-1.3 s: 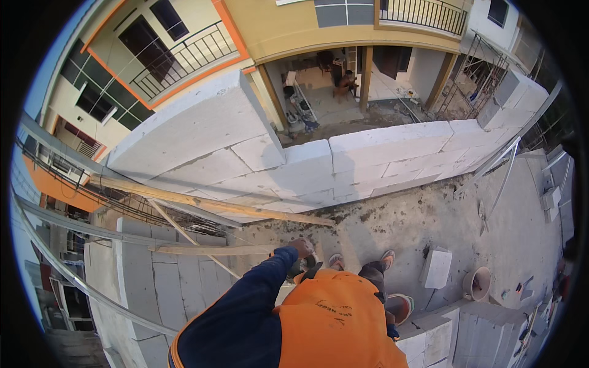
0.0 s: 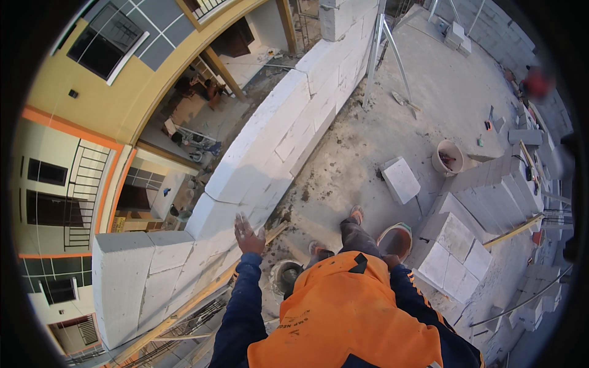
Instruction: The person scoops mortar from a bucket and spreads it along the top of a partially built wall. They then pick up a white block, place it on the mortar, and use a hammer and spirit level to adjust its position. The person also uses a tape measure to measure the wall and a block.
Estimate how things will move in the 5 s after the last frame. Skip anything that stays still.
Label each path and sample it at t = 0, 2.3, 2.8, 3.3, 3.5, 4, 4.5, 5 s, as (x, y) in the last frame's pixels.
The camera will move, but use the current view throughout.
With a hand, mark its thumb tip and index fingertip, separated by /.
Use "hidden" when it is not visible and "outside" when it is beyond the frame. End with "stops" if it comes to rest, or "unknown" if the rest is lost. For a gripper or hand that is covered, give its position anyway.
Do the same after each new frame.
mortar-caked bucket: (286, 276) (286, 276) (286, 276) (286, 276) (286, 276) (286, 276) (294, 285) (346, 306)
left hand: (262, 230)/(243, 215) (306, 112)/(294, 109) (367, 131)/(359, 129) (402, 156)/(398, 154) (400, 172)/(397, 170) (416, 194)/(416, 188) (409, 240)/(411, 240) (372, 298)/(374, 313)
right hand: (381, 262)/(383, 261) (427, 226)/(425, 229) (355, 234)/(353, 237) (336, 229)/(330, 228) (319, 239)/(314, 237) (295, 302)/(294, 292) (287, 292)/(294, 290) (342, 349)/(349, 346)

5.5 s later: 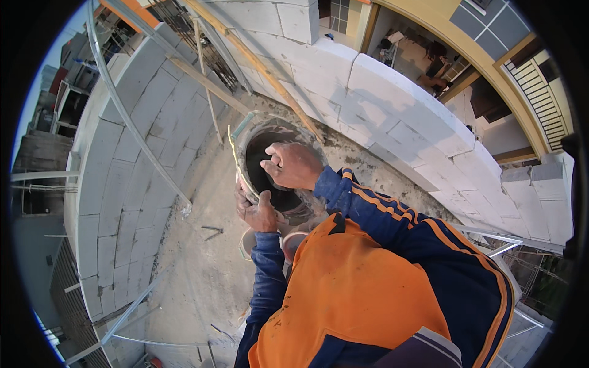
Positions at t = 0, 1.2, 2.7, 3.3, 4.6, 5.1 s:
mortar-caked bucket: (274, 170) (321, 103) (280, 131) (293, 181) (292, 196) (292, 197)
mortar trowel: (273, 158) (317, 105) (302, 139) (308, 167) (304, 175) (303, 177)
left hand: (267, 195)/(247, 178) (312, 114)/(304, 92) (261, 149)/(251, 132) (297, 208)/(282, 206) (302, 224)/(289, 225) (301, 225)/(286, 227)
right hand: (265, 168)/(275, 159) (340, 100)/(337, 94) (314, 142)/(310, 138) (320, 51)/(330, 39) (297, 34)/(312, 28) (297, 34)/(300, 37)

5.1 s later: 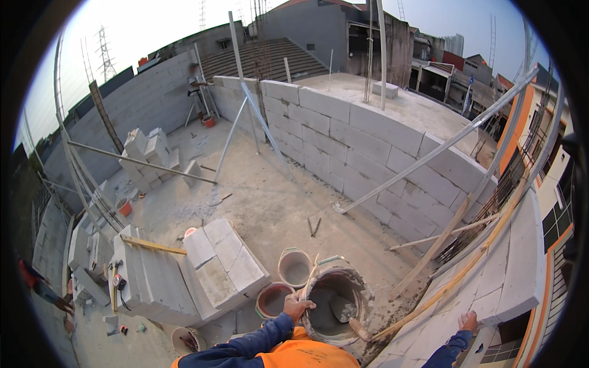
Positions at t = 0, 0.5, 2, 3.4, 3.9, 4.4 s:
mortar-caked bucket: (335, 303) (335, 303) (401, 322) (404, 322) (397, 325) (414, 342)
mortar trowel: (348, 316) (348, 316) (396, 332) (460, 351) outside outside
left hand: (313, 304)/(314, 292) (311, 302)/(313, 294) (386, 319)/(397, 310) (390, 306)/(397, 297) (385, 306)/(389, 299) (406, 328)/(419, 315)
right hand: (477, 312)/(474, 316) (464, 312)/(473, 314) (385, 349)/(387, 347) (445, 363)/(447, 365) outside outside

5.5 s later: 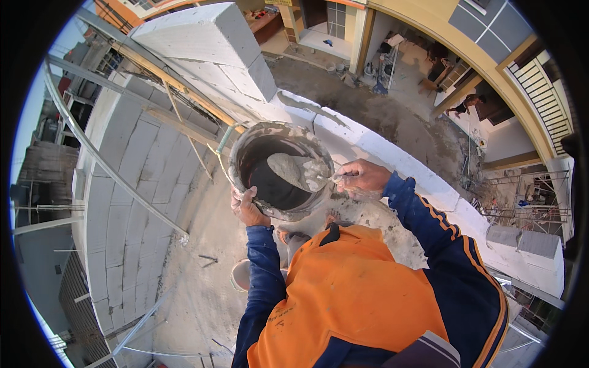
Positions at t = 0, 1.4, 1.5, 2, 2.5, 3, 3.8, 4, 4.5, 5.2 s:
mortar-caked bucket: (280, 171) (260, 200) (257, 200) (235, 187) (236, 179) (245, 166) (256, 162) (263, 161) (283, 161) (327, 178)
mortar trowel: (306, 173) (383, 165) (364, 163) (299, 127) (362, 155) (358, 162) (370, 185) (309, 176) (296, 153) (322, 190)
left hand: (253, 190)/(241, 176) (237, 217)/(230, 210) (231, 215)/(226, 208) (209, 200)/(205, 190) (211, 186)/(209, 176) (219, 170)/(219, 163) (229, 165)/(229, 158) (237, 166)/(237, 157) (252, 167)/(259, 143) (303, 183)/(291, 181)
right hand: (341, 182)/(338, 184) (386, 185)/(387, 183) (365, 183)/(361, 184) (294, 143)/(298, 147) (355, 174)/(360, 178) (350, 179)/(347, 180) (355, 206)/(357, 207) (320, 207)/(326, 203) (292, 186)/(296, 178) (330, 211)/(331, 205)

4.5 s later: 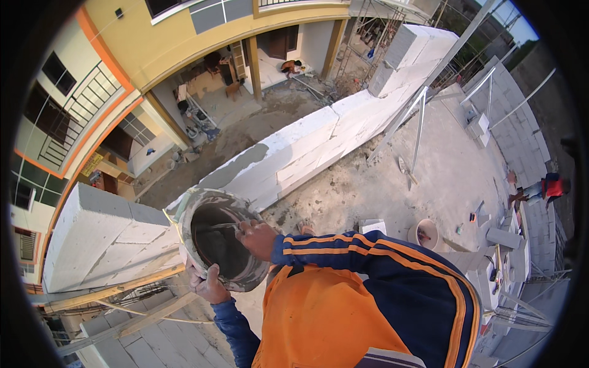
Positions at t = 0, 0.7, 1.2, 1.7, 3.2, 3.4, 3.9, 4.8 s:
mortar-caked bucket: (224, 239) (255, 207) (245, 215) (246, 232) (223, 266) (218, 272) (205, 273) (214, 284)
mortar trowel: (224, 227) (266, 222) (262, 193) (289, 129) (298, 161) (252, 200) (226, 269) (202, 216)
left hand: (215, 268)/(198, 251) (249, 229)/(242, 238) (232, 247)/(216, 241) (236, 264)/(220, 259) (215, 296)/(203, 293) (212, 300)/(199, 296) (212, 297)/(208, 304) (209, 311)/(195, 306)
right hand: (250, 245)/(245, 239) (287, 223)/(282, 220) (297, 182)/(289, 183) (316, 135)/(310, 130) (307, 179)/(306, 180) (279, 214)/(278, 209) (244, 270)/(236, 266) (233, 210)/(226, 204)

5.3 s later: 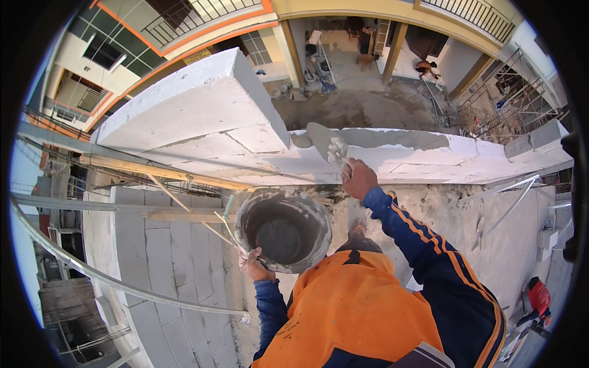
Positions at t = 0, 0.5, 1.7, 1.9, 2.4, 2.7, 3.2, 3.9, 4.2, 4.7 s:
mortar-caked bucket: (282, 230) (261, 221) (257, 214) (258, 210) (260, 208) (263, 201) (262, 198) (237, 238) (227, 244) (235, 230)
mortar trowel: (331, 145) (346, 155) (310, 179) (295, 197) (273, 185) (286, 192) (255, 222) (307, 143) (281, 143) (284, 154)
left hand: (259, 252)/(251, 242) (236, 233)/(233, 225) (230, 227)/(228, 216) (234, 226)/(231, 217) (247, 219)/(242, 217) (250, 215)/(240, 219) (234, 211)/(229, 194) (206, 246)/(206, 242) (196, 258)/(198, 255) (202, 241)/(204, 239)
right hand: (343, 174)/(344, 164) (347, 175)/(353, 172) (311, 208)/(319, 202) (314, 228)/(319, 218) (282, 207)/(278, 197) (297, 219)/(297, 215) (274, 241)/(269, 234) (295, 182)/(302, 172) (270, 182)/(279, 172) (268, 197)/(279, 189)

